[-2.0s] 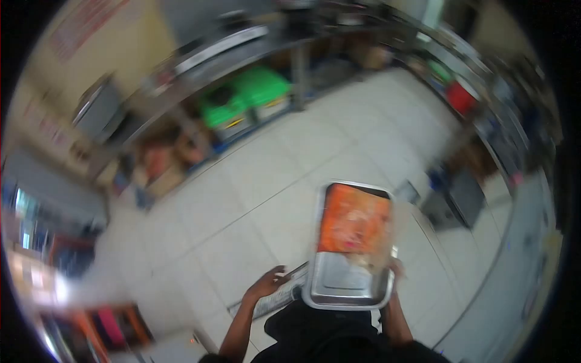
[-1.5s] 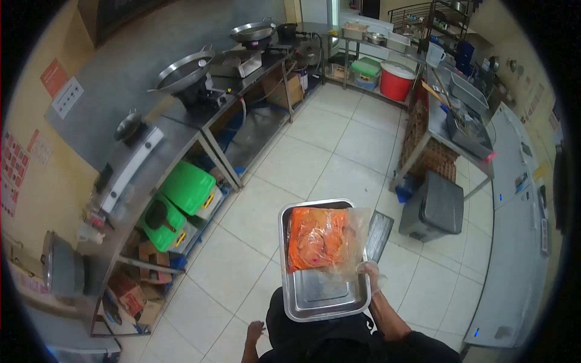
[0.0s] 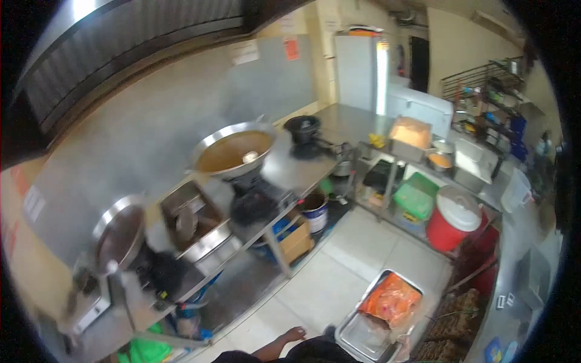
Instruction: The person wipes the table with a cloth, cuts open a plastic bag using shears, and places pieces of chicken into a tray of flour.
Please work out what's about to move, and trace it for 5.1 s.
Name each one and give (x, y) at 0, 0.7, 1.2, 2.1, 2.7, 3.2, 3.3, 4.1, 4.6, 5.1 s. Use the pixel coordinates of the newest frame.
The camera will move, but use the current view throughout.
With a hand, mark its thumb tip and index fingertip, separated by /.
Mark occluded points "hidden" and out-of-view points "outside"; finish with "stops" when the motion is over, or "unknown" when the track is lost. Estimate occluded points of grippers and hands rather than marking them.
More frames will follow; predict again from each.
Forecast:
steel tray: (379, 325) (457, 210) (493, 190) (509, 187) (509, 187) (509, 187) (509, 187) hidden hidden hidden
plastic bag of orange marinated chicken: (392, 299) (463, 207) (499, 189) (501, 182) (501, 182) (501, 182) hidden hidden hidden hidden
left hand: (308, 335)/(307, 333) (383, 229)/(382, 231) (418, 189)/(416, 192) (479, 197)/(477, 199) (507, 231)/(505, 235) (532, 294)/(530, 299) unknown
right hand: (403, 337)/(398, 338) (474, 219)/(470, 219) (504, 196)/(500, 197) (515, 195)/(515, 198) (512, 247)/(510, 260) (490, 345)/(485, 350) (472, 357)/(464, 362) (447, 321)/(448, 317) (441, 338)/(438, 336) (446, 326)/(444, 325)

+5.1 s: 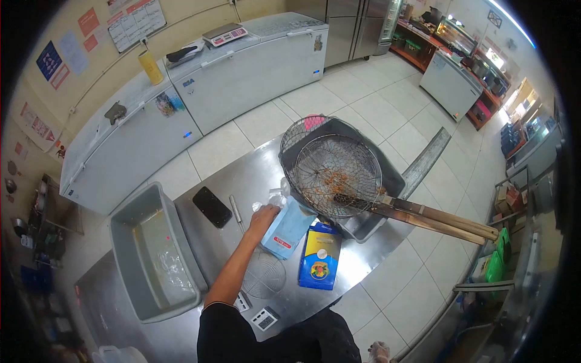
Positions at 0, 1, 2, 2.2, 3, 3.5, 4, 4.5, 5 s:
light blue glove packet: (289, 229) (296, 233) (290, 232) (289, 229) (287, 222) (297, 209) stops
left hand: (277, 215)/(279, 212) (296, 226)/(297, 217) (290, 218)/(292, 212) (285, 211)/(286, 205) (273, 218)/(274, 214) (267, 227)/(266, 211) (272, 232)/(274, 228) (295, 253)/(284, 235) (289, 247)/(284, 240)
right hand: (372, 345)/(372, 346) (375, 335)/(373, 336) (372, 339)/(370, 340) (372, 339)/(370, 340) (336, 294)/(337, 292) (290, 250)/(289, 233) (302, 240)/(301, 224) (299, 244)/(297, 225) (307, 242)/(302, 226)

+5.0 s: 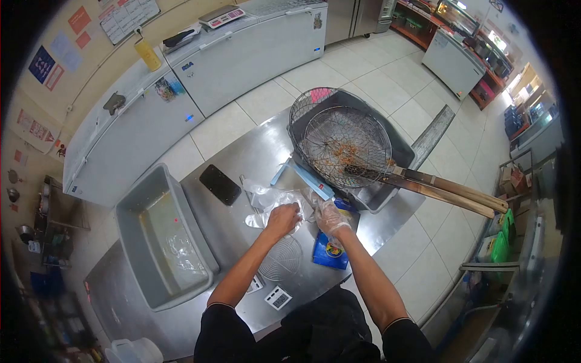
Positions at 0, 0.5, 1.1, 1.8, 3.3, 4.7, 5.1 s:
light blue glove packet: (310, 180) (309, 180) (310, 179) (310, 180) (310, 179) (316, 183) (314, 191)
clear plastic glove: (277, 204) (277, 205) (280, 202) (280, 202) (287, 205) (305, 238) (300, 235)
left hand: (301, 218)/(296, 212) (301, 217)/(301, 212) (307, 215)/(301, 211) (306, 215)/(303, 211) (300, 213)/(300, 208) (292, 232)/(295, 223) (292, 220)/(295, 209)
right hand: (319, 212)/(314, 197) (313, 213)/(317, 210) (313, 212)/(316, 209) (314, 214)/(315, 210) (305, 209)/(310, 204) (316, 209)/(318, 204) (325, 216)/(328, 210)

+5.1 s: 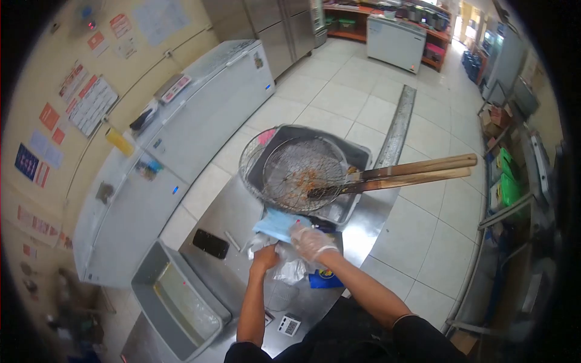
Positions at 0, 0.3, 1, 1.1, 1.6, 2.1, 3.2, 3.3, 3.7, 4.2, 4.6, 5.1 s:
light blue glove packet: (281, 225) (280, 228) (283, 231) (283, 231) (283, 231) (283, 231) (277, 228) (276, 227) (248, 222) (276, 218) (276, 220) (278, 230)
clear plastic glove: (287, 266) (288, 276) (353, 310) (367, 320) (430, 352) outside (268, 294) (268, 286) (265, 251) (266, 233) (282, 249) (309, 279)
left hand: (275, 256)/(276, 245) (272, 262)/(269, 256) (346, 281)/(340, 285) (363, 290)/(355, 300) (429, 350)/(427, 345) outside (238, 286)/(237, 289) (239, 277)/(238, 278) (269, 250)/(251, 240) (282, 232)/(279, 222) (291, 252)/(290, 234) (308, 289)/(301, 275)
right hand: (296, 243)/(298, 237) (294, 245)/(295, 239) (357, 298)/(353, 272) (374, 309)/(369, 285) (437, 330)/(431, 327) (436, 351)/(430, 347) (288, 260)/(296, 249) (284, 251)/(291, 243) (277, 235)/(284, 231) (290, 235)/(292, 232) (286, 245)/(287, 236) (295, 264)/(295, 256)

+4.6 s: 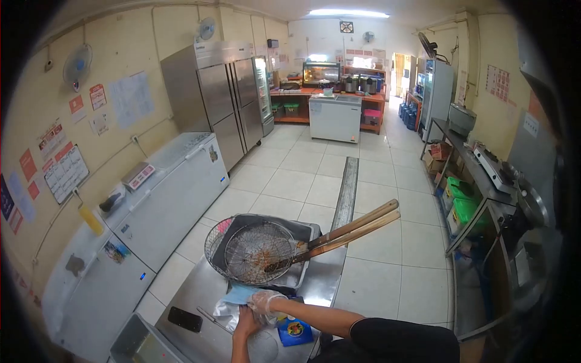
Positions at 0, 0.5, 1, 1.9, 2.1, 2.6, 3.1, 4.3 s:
clear plastic glove: (252, 318) (278, 330) (353, 336) (516, 322) (514, 329) (497, 340) (495, 350) (528, 309)
left hand: (261, 319)/(257, 305) (278, 336)/(270, 327) (340, 334)/(336, 329) (513, 315)/(511, 316) (516, 317)/(511, 323) (497, 329)/(493, 330) (494, 345)/(493, 343) (527, 307)/(527, 305)
right hand: (255, 311)/(254, 304) (264, 321)/(263, 316) (359, 343)/(353, 332) (521, 325)/(522, 319) (520, 327)/(523, 319) (511, 335)/(513, 333) (502, 342)/(501, 339) (533, 301)/(529, 304)

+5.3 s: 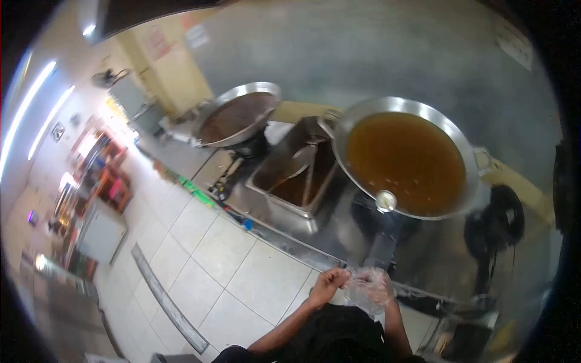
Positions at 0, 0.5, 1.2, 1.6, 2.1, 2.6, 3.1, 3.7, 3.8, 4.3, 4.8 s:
clear plastic glove: (360, 292) (351, 296) (360, 302) (364, 292) (365, 286) (363, 299) (365, 287) (379, 257) (379, 264) (374, 286) (348, 288)
left hand: (348, 275)/(348, 280) (347, 281)/(345, 279) (354, 287)/(350, 294) (364, 290)/(362, 289) (360, 281)/(351, 283) (358, 283)/(343, 281) (355, 280)/(350, 278) (341, 275)/(342, 274) (351, 282)/(354, 279) (363, 314)/(368, 298) (318, 281)/(351, 270)
right hand: (358, 286)/(357, 279) (352, 287)/(352, 277) (364, 290)/(362, 285) (367, 283)/(369, 265) (376, 272)/(383, 261) (359, 285)/(362, 277) (369, 279)/(374, 269) (384, 266)/(386, 260) (379, 270)/(380, 263) (344, 300)/(348, 295) (332, 338)/(334, 331)

